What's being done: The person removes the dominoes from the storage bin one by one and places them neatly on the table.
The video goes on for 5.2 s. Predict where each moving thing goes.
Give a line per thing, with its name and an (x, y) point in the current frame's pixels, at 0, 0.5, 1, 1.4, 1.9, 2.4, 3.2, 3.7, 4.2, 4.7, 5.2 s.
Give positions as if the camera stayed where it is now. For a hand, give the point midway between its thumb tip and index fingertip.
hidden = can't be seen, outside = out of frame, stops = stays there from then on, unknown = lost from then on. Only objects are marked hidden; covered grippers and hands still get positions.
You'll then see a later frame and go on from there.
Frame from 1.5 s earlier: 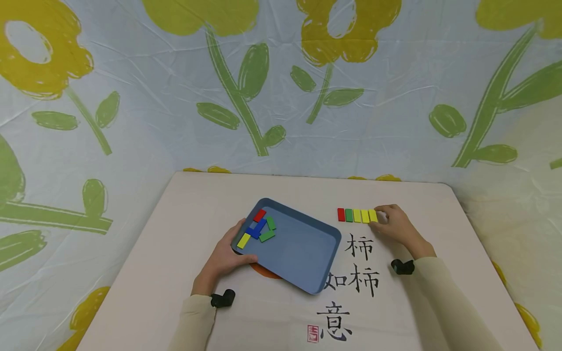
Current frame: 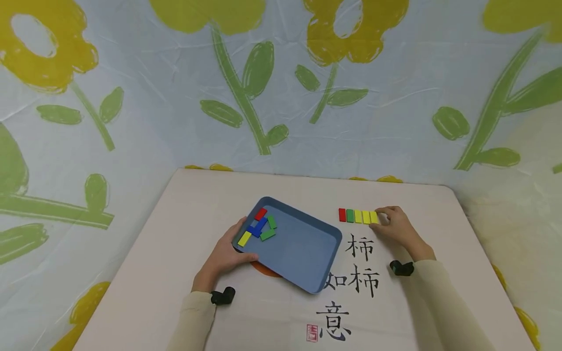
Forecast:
green domino: (272, 222) (272, 222) (272, 222) (272, 222) (272, 222) (272, 222) (272, 222) (272, 220) (273, 220) (274, 221) (283, 216)
right hand: (375, 219) (373, 210) (344, 207) (320, 208) (295, 217) (281, 224) (273, 223) (270, 224) (271, 223) (274, 223) (282, 218)

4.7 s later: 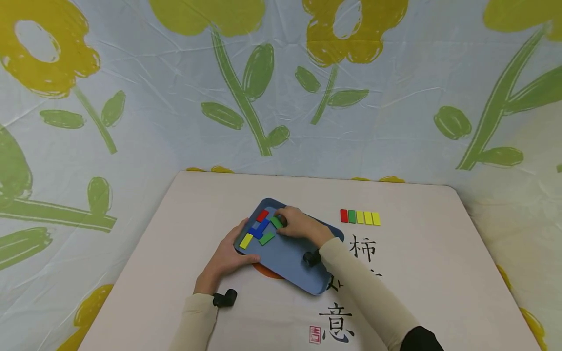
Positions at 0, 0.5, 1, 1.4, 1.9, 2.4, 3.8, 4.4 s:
green domino: (276, 222) (284, 217) (306, 210) (326, 208) (349, 209) (368, 214) (384, 219) (384, 219)
right hand: (275, 224) (284, 219) (305, 212) (327, 209) (350, 211) (369, 216) (386, 221) (385, 221)

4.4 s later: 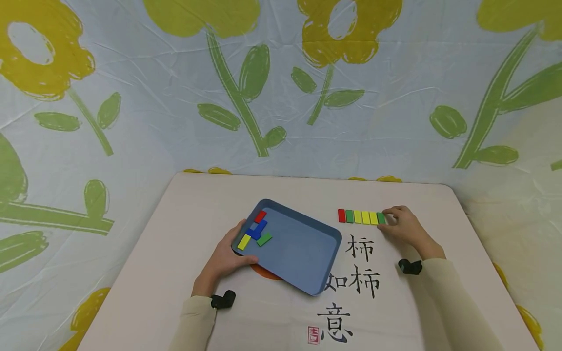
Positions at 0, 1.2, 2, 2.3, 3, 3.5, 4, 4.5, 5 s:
green domino: (264, 239) (264, 239) (264, 239) (264, 239) (264, 239) (262, 241) (263, 241) (266, 239) (276, 232)
right hand: (383, 221) (352, 209) (288, 225) (277, 235) (268, 242) (262, 243) (262, 243) (266, 240) (275, 233)

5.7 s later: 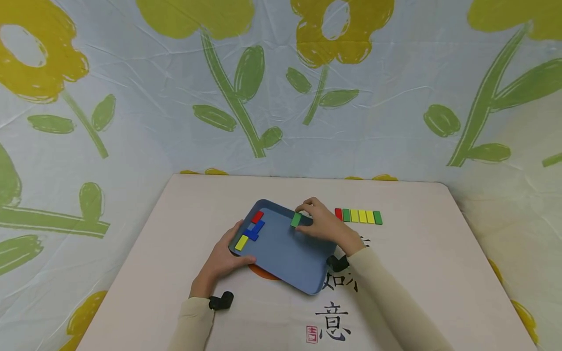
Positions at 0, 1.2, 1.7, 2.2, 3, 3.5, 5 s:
green domino: (296, 220) (374, 213) (388, 217) stops
right hand: (296, 221) (375, 215) (391, 217) (390, 219) (389, 215) (356, 201) (264, 232)

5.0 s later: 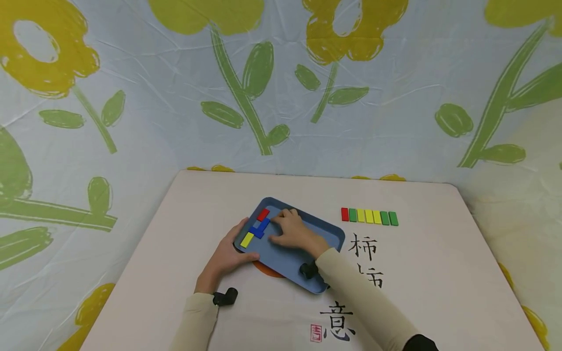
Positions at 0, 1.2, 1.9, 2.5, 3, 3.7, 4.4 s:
blue domino: (264, 224) (269, 224) (271, 219) (289, 215) (318, 222) (359, 231) (382, 236)
right hand: (269, 230) (268, 224) (269, 220) (289, 218) (318, 223) (359, 233) (382, 238)

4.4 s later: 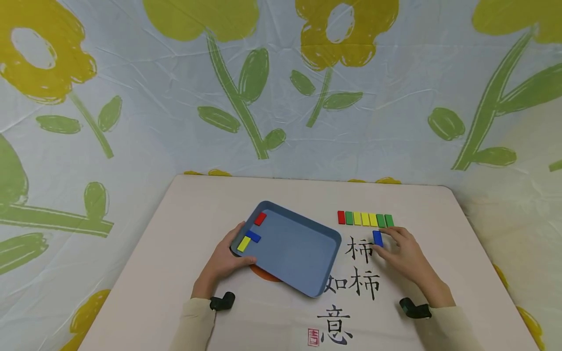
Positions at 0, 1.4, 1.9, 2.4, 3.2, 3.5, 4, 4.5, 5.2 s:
blue domino: (378, 238) (398, 220) stops
right hand: (378, 240) (400, 222) (399, 223) (399, 222) (394, 212) (372, 206) (322, 210) (287, 218) (262, 231)

